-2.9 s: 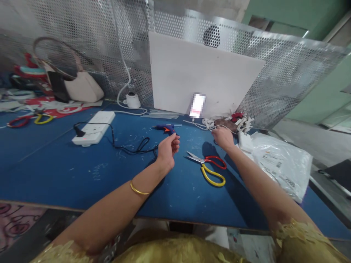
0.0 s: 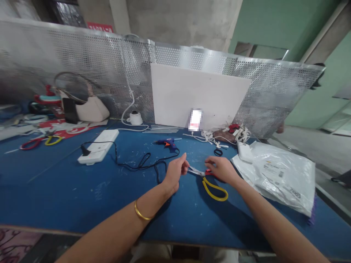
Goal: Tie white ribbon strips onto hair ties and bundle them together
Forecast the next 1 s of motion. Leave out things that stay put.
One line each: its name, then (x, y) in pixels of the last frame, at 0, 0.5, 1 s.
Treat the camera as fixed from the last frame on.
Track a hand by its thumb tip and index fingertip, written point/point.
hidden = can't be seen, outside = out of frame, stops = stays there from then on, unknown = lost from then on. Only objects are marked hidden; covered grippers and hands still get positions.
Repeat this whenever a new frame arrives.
left hand: (188, 154)/(188, 167) (190, 153)/(193, 171) (188, 114)/(187, 117)
right hand: (206, 164)/(205, 165) (198, 156)/(198, 158) (198, 138)/(197, 139)

